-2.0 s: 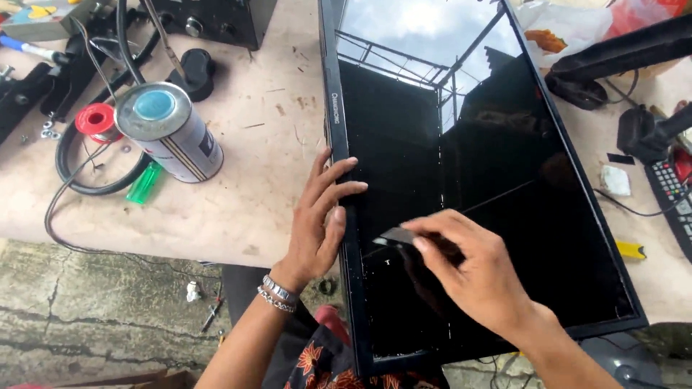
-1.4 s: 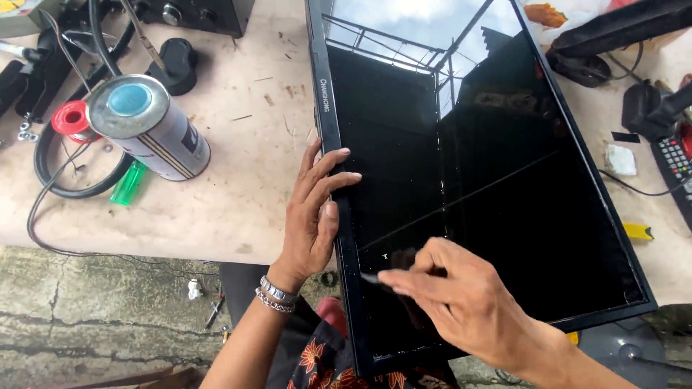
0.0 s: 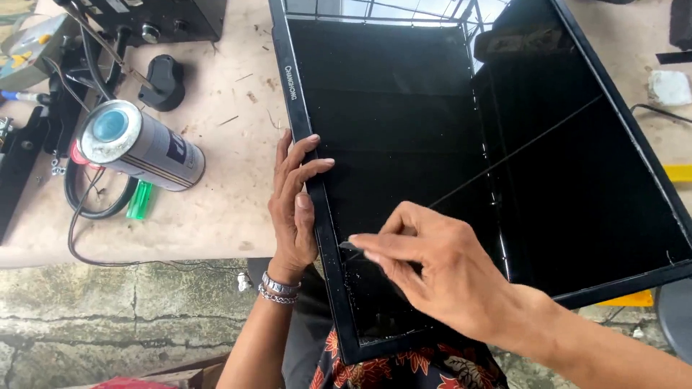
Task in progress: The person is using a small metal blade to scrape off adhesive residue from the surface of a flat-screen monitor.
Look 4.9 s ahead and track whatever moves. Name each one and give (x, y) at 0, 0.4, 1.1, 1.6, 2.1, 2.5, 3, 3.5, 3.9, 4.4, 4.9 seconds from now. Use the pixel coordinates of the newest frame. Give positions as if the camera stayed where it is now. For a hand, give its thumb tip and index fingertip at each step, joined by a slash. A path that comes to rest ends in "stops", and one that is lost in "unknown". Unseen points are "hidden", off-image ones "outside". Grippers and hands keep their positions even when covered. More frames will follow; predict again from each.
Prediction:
small metal blade: (350, 246) (358, 268) (363, 299) (435, 253) (533, 306) (672, 237) outside (551, 288) (493, 250) (351, 275) (342, 225)
left hand: (301, 194)/(332, 166) (300, 195)/(332, 168) (302, 196)/(333, 168) (304, 198)/(331, 166) outside/(419, 327) outside/(559, 296) (524, 275)/(560, 211) (365, 279)/(369, 221) (350, 256)/(340, 196) (303, 246)/(299, 191) (295, 207)/(293, 153)
right hand: (372, 258)/(348, 237) (385, 291)/(359, 265) (399, 317)/(366, 293) (470, 254)/(446, 242) (572, 301)/(540, 289) outside outside (568, 285)/(550, 272) (519, 254)/(509, 244) (366, 271)/(347, 263) (357, 237)/(335, 210)

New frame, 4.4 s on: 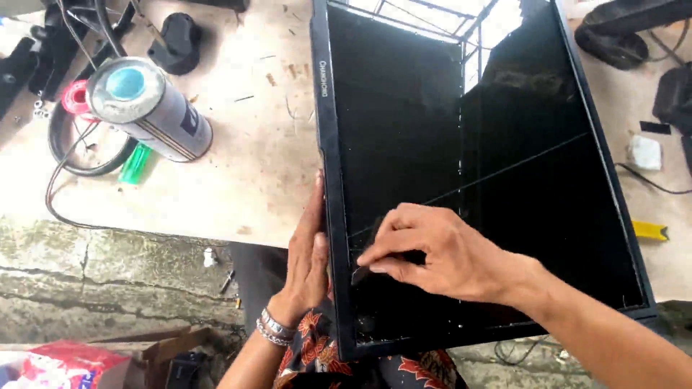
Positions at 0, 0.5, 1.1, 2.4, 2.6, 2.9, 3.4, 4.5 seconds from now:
small metal blade: (361, 272) (359, 223) (360, 229) (364, 260) (369, 263) (368, 265) (372, 275) (364, 269)
left hand: (319, 237)/(317, 183) (320, 199)/(319, 144) (319, 199)/(320, 147) (323, 201)/(320, 147) (320, 200)/(316, 148) (324, 206)/(322, 149) (342, 281)/(340, 205) (345, 322)/(350, 212)
right hand: (375, 271)/(360, 260) (370, 237)/(355, 208) (372, 242)/(361, 220) (379, 269)/(361, 241) (377, 278)/(373, 251) (373, 275)/(372, 252) (384, 288)/(378, 269) (364, 285)/(372, 275)

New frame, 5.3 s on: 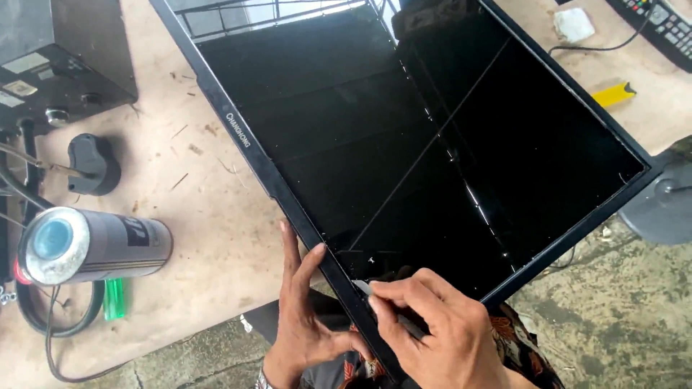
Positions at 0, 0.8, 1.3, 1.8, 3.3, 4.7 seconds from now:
small metal blade: (363, 287) (353, 283) (348, 242) (352, 261) (330, 229) (335, 216)
left hand: (370, 352)/(321, 244) (369, 350)/(321, 245) (325, 306)/(304, 233) (317, 280)/(295, 218) (353, 270)/(342, 259) (352, 248)/(350, 249)
right hand: (373, 304)/(372, 289) (355, 322)/(357, 293) (358, 245)/(344, 236) (361, 257)/(345, 249) (318, 225)/(302, 220) (322, 202)/(314, 204)

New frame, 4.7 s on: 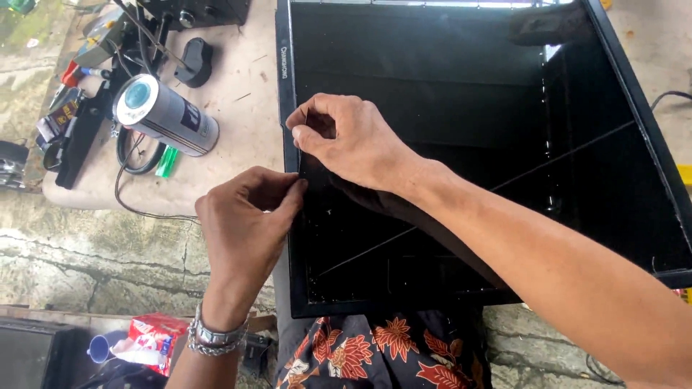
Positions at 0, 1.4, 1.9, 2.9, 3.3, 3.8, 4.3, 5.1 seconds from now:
small metal blade: (302, 151) (294, 176) (303, 180) (293, 192) (290, 185) (290, 181) (296, 172) (292, 153)
left hand: (303, 184)/(301, 185) (309, 206)/(304, 177) (301, 192)/(293, 188) (290, 193)/(276, 187) (291, 185)/(278, 179) (286, 180)/(285, 167) (291, 171)/(294, 158) (295, 154)/(294, 139)
right hand: (294, 133)/(292, 135) (293, 157)/(284, 153) (312, 222)/(321, 206) (296, 235)/(300, 234) (290, 229)/(295, 228) (292, 221)/(299, 223) (298, 215)/(303, 214) (294, 194)/(297, 195)

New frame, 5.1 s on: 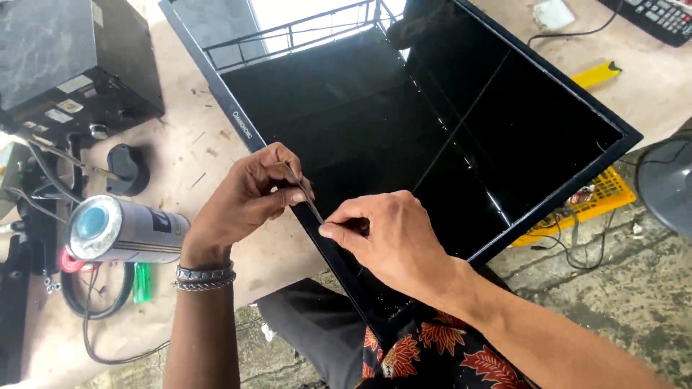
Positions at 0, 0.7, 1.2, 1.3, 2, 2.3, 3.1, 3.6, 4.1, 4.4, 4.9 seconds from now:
small metal blade: (305, 194) (316, 206) (344, 210) (335, 215) (337, 229) (334, 226) (336, 229) (340, 225) (341, 240) (338, 242) (331, 240)
left hand: (308, 194)/(301, 181) (314, 210)/(320, 185) (270, 215)/(261, 203) (276, 221)/(269, 212) (284, 222)/(278, 214) (284, 223)/(281, 215) (283, 224)/(283, 218) (281, 225)/(284, 220) stops
right hand: (325, 230)/(326, 230) (348, 231)/(322, 220) (356, 207)/(334, 202) (343, 219)/(326, 208) (346, 231)/(335, 225) (339, 229)/(331, 222) (341, 232)/(333, 227) (348, 233)/(337, 219) (346, 253)/(341, 240) (344, 255)/(340, 243) (332, 248)/(329, 243)

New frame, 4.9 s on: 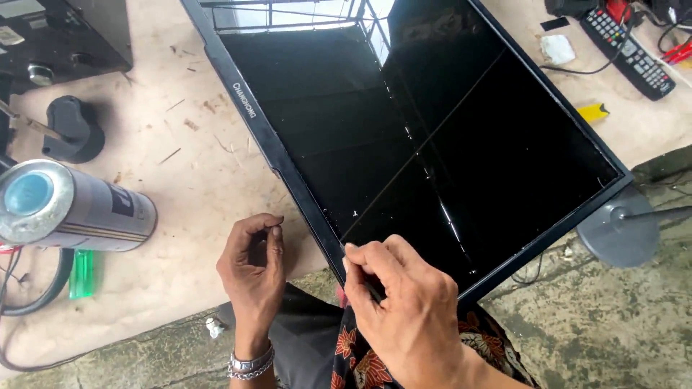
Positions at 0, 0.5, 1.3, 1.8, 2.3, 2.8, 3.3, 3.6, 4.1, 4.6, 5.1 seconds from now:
small metal blade: (347, 249) (355, 231) (353, 236) (356, 234) (348, 234) (342, 234) (345, 223) (346, 216) (356, 237) (357, 237) (369, 265)
left hand: (274, 227)/(278, 221) (275, 229)/(280, 224) (283, 229)/(289, 221) (283, 229)/(290, 221) (283, 231)/(290, 223) (290, 224)/(293, 217) (290, 223)/(294, 216) (291, 230)/(294, 219) (344, 282)/(317, 238) stops
right hand: (347, 258)/(346, 252) (366, 234)/(359, 228) (358, 235)/(350, 233) (358, 234)/(352, 229) (357, 231)/(341, 237) (343, 226)/(341, 236) (348, 225)/(346, 241) (355, 218)/(338, 216) (365, 238)/(353, 231) (365, 239)/(353, 228) (379, 261)/(367, 257)

